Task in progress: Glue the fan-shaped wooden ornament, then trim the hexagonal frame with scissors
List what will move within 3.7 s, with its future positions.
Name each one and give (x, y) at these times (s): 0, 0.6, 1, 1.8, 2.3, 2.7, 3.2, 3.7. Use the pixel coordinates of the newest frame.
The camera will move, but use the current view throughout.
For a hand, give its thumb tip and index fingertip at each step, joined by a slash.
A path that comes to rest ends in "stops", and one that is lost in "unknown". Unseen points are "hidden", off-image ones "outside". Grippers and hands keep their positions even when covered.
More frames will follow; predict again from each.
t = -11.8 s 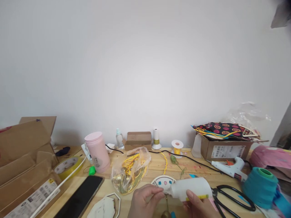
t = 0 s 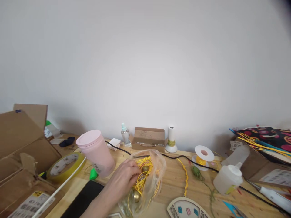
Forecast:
white plastic glue bottle: (228, 179) (228, 179) (228, 179) (228, 179) (228, 179) (228, 179) (228, 177) outside

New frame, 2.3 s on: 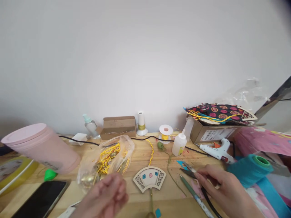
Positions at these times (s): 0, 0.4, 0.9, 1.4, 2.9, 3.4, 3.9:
white plastic glue bottle: (180, 144) (180, 144) (178, 144) (194, 181) hidden (186, 176) (185, 157)
left hand: (127, 180)/(121, 186) (137, 174)/(136, 175) (133, 174)/(134, 178) (144, 189)/(154, 177) (138, 187)/(141, 193) (126, 175)/(127, 167) (126, 171)/(128, 176)
right hand: (195, 175)/(195, 180) (192, 176)/(191, 180) (175, 147)/(177, 141) (192, 175)/(180, 172) unknown

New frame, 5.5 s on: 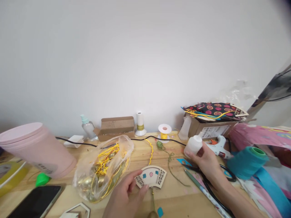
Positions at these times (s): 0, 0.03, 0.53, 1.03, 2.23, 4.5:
fan-shaped wooden ornament: (151, 177) (151, 177) (151, 177) (154, 179) (149, 173) (152, 184)
left hand: (145, 182)/(141, 173) (145, 181)/(141, 173) (145, 191)/(142, 185) (149, 203)/(139, 209) (161, 213)/(155, 205) (136, 182)/(134, 173)
right hand: (185, 150)/(190, 143) (185, 150)/(189, 143) (167, 189)/(164, 161) (168, 185)/(159, 167) (161, 190)/(155, 166) (190, 182)/(181, 167)

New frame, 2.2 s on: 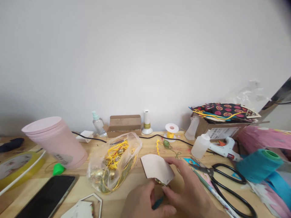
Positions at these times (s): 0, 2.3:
fan-shaped wooden ornament: (157, 169) (161, 180)
left hand: (171, 208)/(164, 200) (146, 177)/(142, 169)
right hand: (170, 186)/(165, 162) (198, 180)/(190, 165)

